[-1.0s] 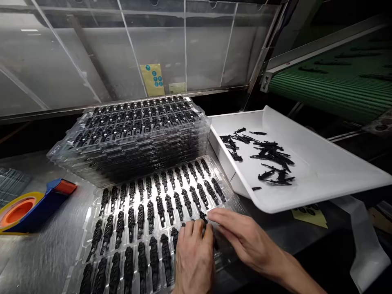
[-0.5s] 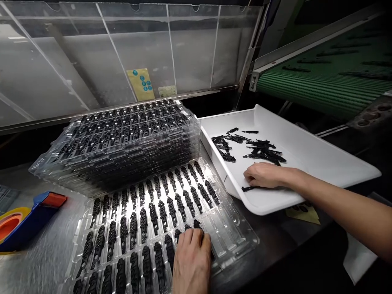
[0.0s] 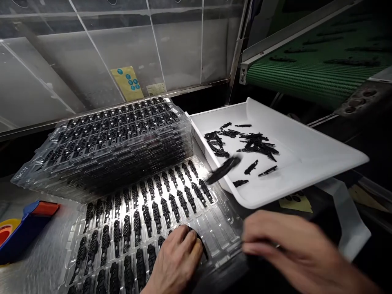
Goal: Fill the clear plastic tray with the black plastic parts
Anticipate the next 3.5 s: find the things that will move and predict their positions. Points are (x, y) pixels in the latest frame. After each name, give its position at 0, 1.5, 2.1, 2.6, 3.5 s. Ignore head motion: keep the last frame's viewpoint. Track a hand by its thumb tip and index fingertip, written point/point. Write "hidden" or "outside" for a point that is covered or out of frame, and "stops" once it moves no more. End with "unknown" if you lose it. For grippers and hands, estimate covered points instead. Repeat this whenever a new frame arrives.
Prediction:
black plastic part: (201, 243) (201, 243) (196, 237) (200, 222) hidden
black plastic part: hidden (204, 235) (205, 234) (211, 224) (214, 227)
black plastic part: (251, 167) (251, 167) (251, 167) (251, 167) (241, 169)
left hand: (201, 248)/(202, 245) (136, 206)/(134, 208) (184, 226)/(188, 236) (202, 236)/(207, 225) (210, 228)/(214, 222)
right hand: (253, 247)/(254, 249) (209, 226)/(201, 222) (216, 240)/(210, 225) (220, 232)/(216, 226) (238, 178)/(236, 181)

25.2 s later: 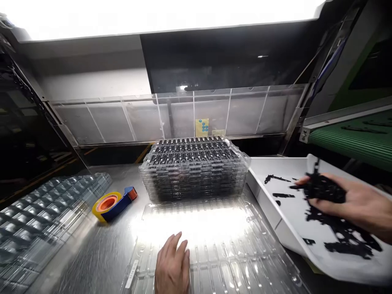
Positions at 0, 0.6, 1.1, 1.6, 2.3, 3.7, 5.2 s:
bunch of black plastic parts: (323, 188) (196, 259) (190, 260) (201, 268) (186, 253) stops
black plastic part: hidden hidden hidden (159, 265) (146, 211) (158, 214) (153, 217)
black plastic part: hidden hidden hidden (213, 249) (159, 222) (163, 215) (161, 212)
left hand: (181, 251)/(183, 242) (161, 274)/(159, 259) unknown
right hand: (302, 198)/(294, 184) (222, 256)/(217, 241) (218, 255)/(213, 253) (212, 238)/(207, 239) (162, 220)/(160, 222) (164, 213)/(164, 214) (164, 214)/(164, 211)

